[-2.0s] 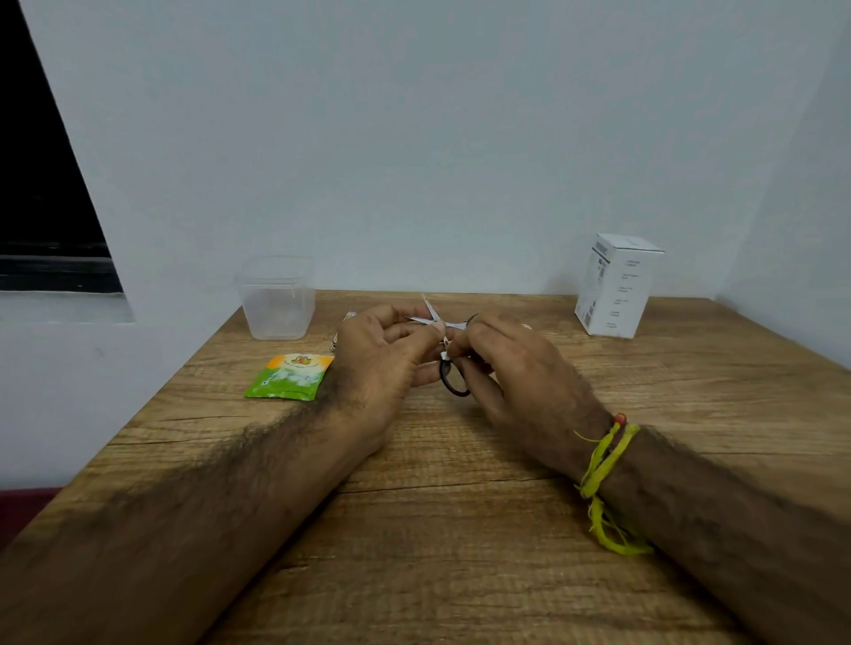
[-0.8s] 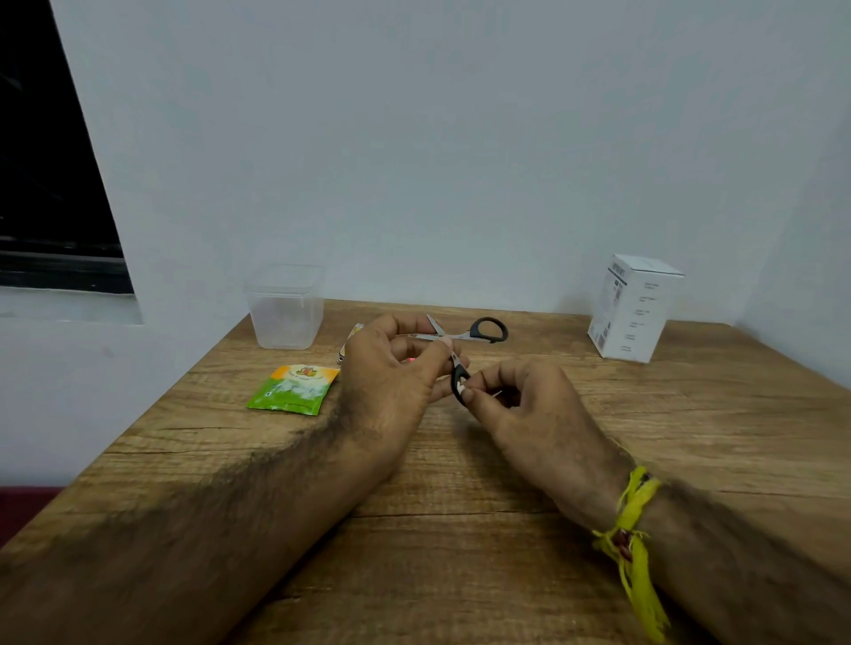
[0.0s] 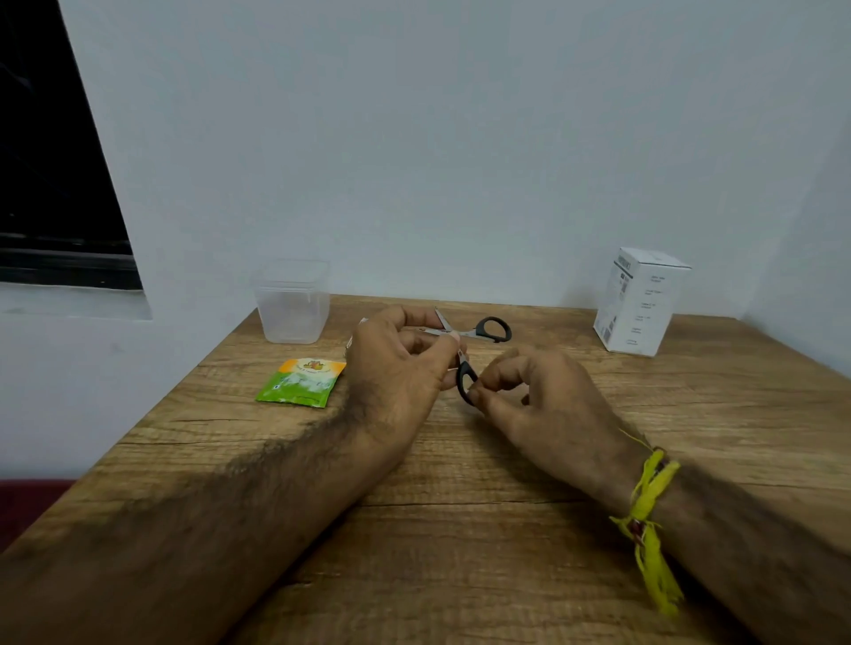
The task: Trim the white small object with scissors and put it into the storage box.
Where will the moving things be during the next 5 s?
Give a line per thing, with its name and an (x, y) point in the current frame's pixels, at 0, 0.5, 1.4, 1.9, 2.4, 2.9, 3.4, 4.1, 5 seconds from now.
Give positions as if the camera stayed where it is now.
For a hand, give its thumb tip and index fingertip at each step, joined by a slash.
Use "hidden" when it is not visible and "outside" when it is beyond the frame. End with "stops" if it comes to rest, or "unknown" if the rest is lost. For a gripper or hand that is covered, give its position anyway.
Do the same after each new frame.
small black-handled scissors: (461, 344) (467, 360) (467, 381) (457, 337) (477, 330) (457, 324) (471, 353) (461, 334) (493, 365)
small white pad: hidden hidden hidden (467, 397) (475, 373) (492, 350) (514, 341) (472, 349) (515, 324)
left hand: (455, 338)/(444, 322) (460, 347)/(459, 332) (461, 367)/(463, 350) (453, 333)/(441, 320) (474, 324)/(460, 309) (448, 318)/(437, 301) (466, 332)/(469, 320) (452, 311)/(451, 326) (482, 354)/(495, 360)
right hand: (466, 386)/(466, 398) (469, 408)/(461, 415) (471, 414)/(457, 428) (467, 380)/(470, 405) (483, 366)/(488, 369) (494, 350)/(495, 358) (512, 334)/(513, 348) (477, 350)/(473, 348) (517, 322)/(520, 321)

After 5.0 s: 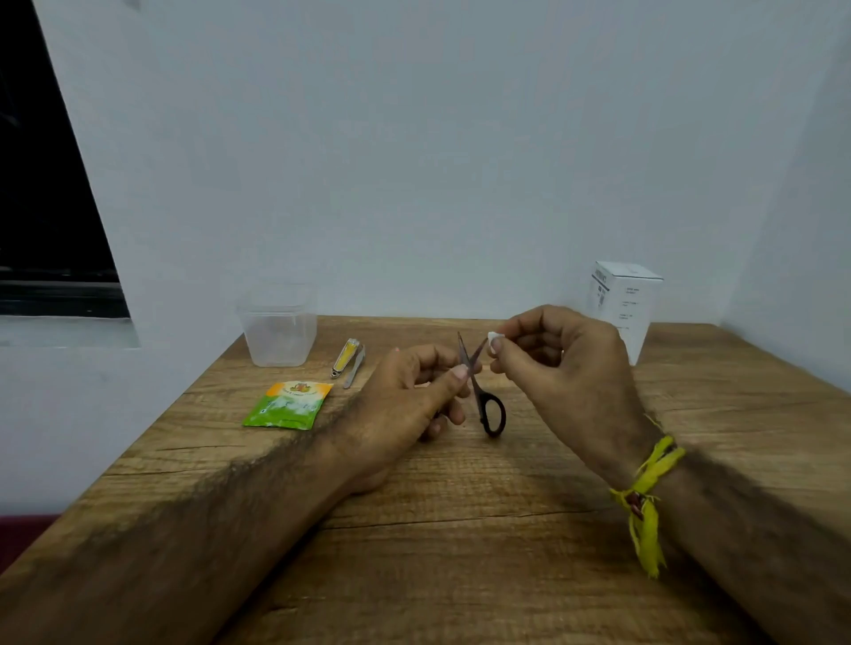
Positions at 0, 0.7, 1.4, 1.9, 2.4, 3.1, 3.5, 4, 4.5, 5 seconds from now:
small white pad: (493, 340) (465, 347) (462, 348) (462, 354) (462, 361) (459, 357) (457, 347) (457, 347) (459, 358) (457, 363)
left hand: (464, 371)/(477, 376) (483, 400)/(481, 382) stops
right hand: (495, 339)/(498, 338) (476, 350)/(475, 348) (485, 363)/(475, 349) (486, 344)/(480, 336) (476, 365)/(472, 358) (476, 373)/(471, 356) (473, 359)/(468, 347) (478, 352)/(470, 346) (478, 362)/(471, 353) (477, 371)/(470, 361)

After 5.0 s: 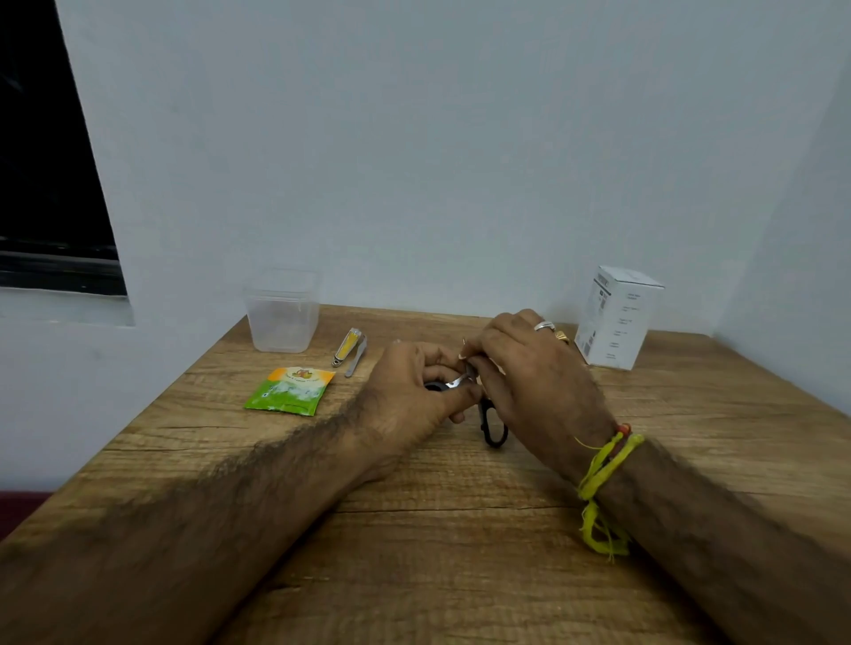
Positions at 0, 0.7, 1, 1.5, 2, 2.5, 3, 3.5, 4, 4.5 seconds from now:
small white pad: (461, 356) (463, 368) hidden hidden hidden hidden hidden (468, 394) hidden hidden
left hand: (485, 392)/(477, 373) (483, 391)/(471, 365) (483, 390)/(471, 361) (448, 350)/(466, 359) (451, 361)/(461, 356) (446, 358)/(457, 354) stops
right hand: (480, 366)/(475, 355) (484, 376)/(474, 363) (482, 371)/(472, 363) (479, 387)/(466, 385) (483, 382)/(468, 382) (481, 391)/(456, 389) (483, 388)/(471, 392) (482, 398)/(474, 400) (479, 401)/(471, 403) (483, 404)/(474, 411)

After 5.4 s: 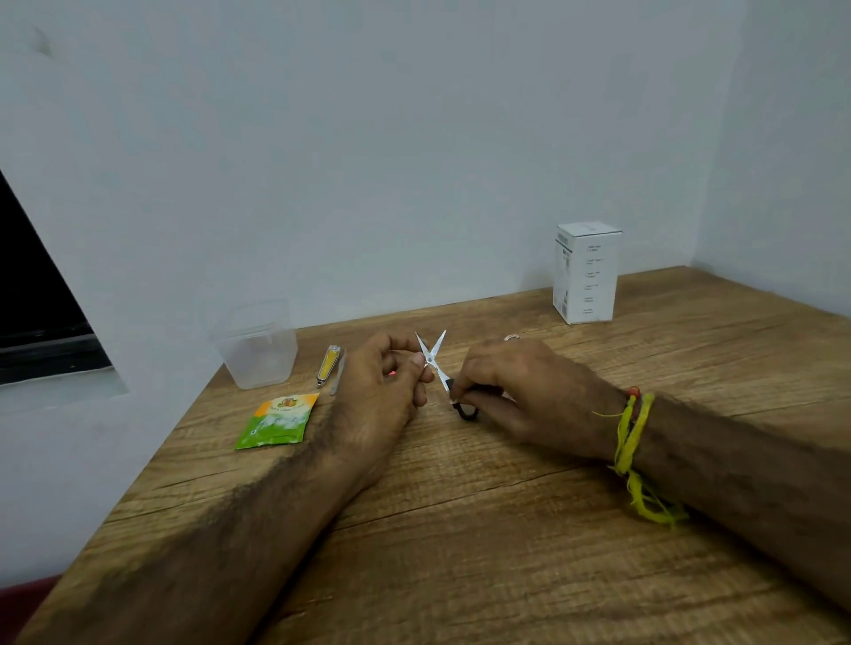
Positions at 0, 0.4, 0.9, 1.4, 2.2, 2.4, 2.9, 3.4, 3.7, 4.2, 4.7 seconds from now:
small white pad: (455, 403) (458, 415) (475, 411) hidden hidden hidden hidden (468, 407) (463, 402) (463, 382) (453, 374)
right hand: (460, 400)/(452, 404) (465, 410)/(458, 416) (468, 403)/(459, 405) (469, 389)/(462, 393) (462, 382)/(459, 384) (464, 382)/(460, 387) (472, 387)/(469, 391) (471, 401)/(461, 406) (468, 390)/(460, 397) (466, 378)/(465, 390) (459, 371)/(452, 372)

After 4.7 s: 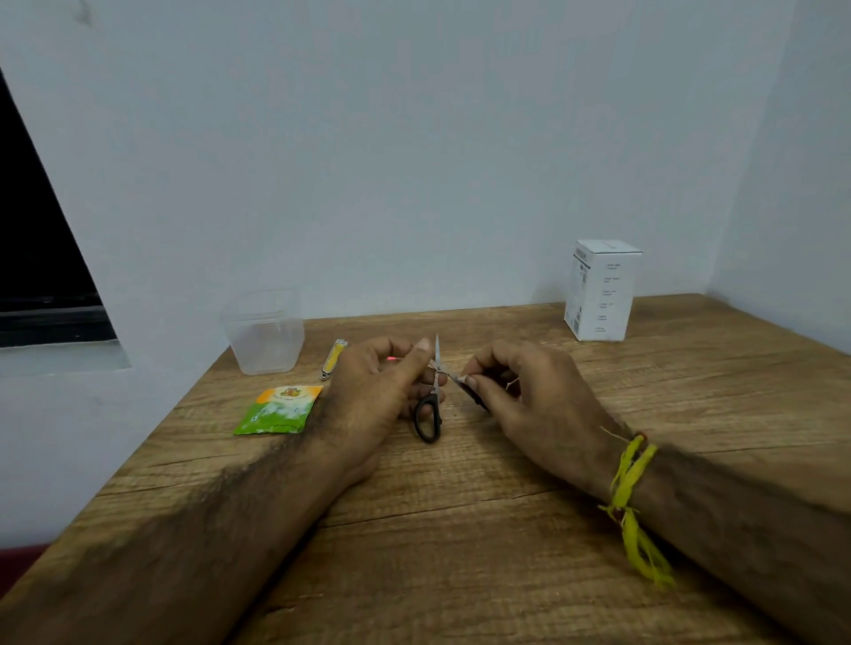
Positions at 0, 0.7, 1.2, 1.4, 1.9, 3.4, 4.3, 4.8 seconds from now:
small black-handled scissors: (440, 383) (472, 397) (474, 388) (470, 389) stops
small white pad: (463, 379) (457, 359) (464, 356) (464, 357) (463, 361) (469, 351) (469, 366) hidden
left hand: (431, 347)/(429, 356) (462, 371)/(461, 367) (461, 365)/(462, 361) (464, 369)/(458, 358) (472, 381)/(459, 364) (476, 382)/(456, 362) (470, 381)/(450, 358) (462, 369)/(450, 354)
right hand: (468, 377)/(462, 377) (469, 362)/(465, 362) (476, 359)/(467, 357) (470, 362)/(462, 363) (473, 360)/(463, 358) (485, 350)/(476, 348) (478, 366)/(468, 365) (476, 373)/(464, 374)

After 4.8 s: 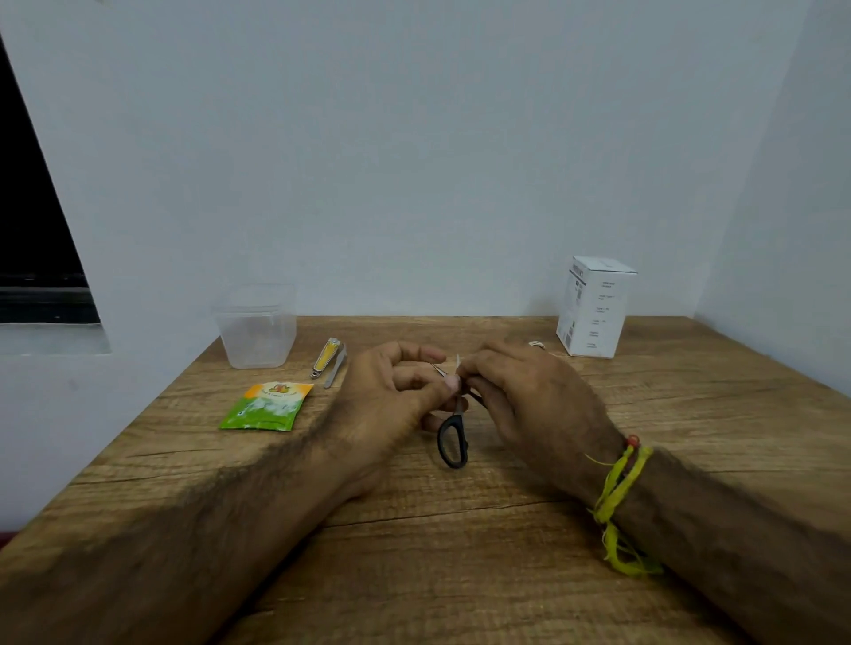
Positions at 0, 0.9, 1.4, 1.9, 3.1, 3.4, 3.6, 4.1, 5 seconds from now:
left hand: (457, 376)/(446, 360) (452, 371)/(453, 369) (449, 371)/(440, 362) (447, 373)/(439, 366) (445, 376)/(437, 368) (445, 377)/(437, 370) (446, 378)/(439, 369) (444, 378)/(437, 370) (440, 370)/(433, 362)
right hand: (471, 381)/(459, 381) (470, 385)/(457, 387) (461, 396)/(452, 394) (463, 406)/(454, 396) (463, 396)/(459, 398) (460, 408)/(458, 406) stops

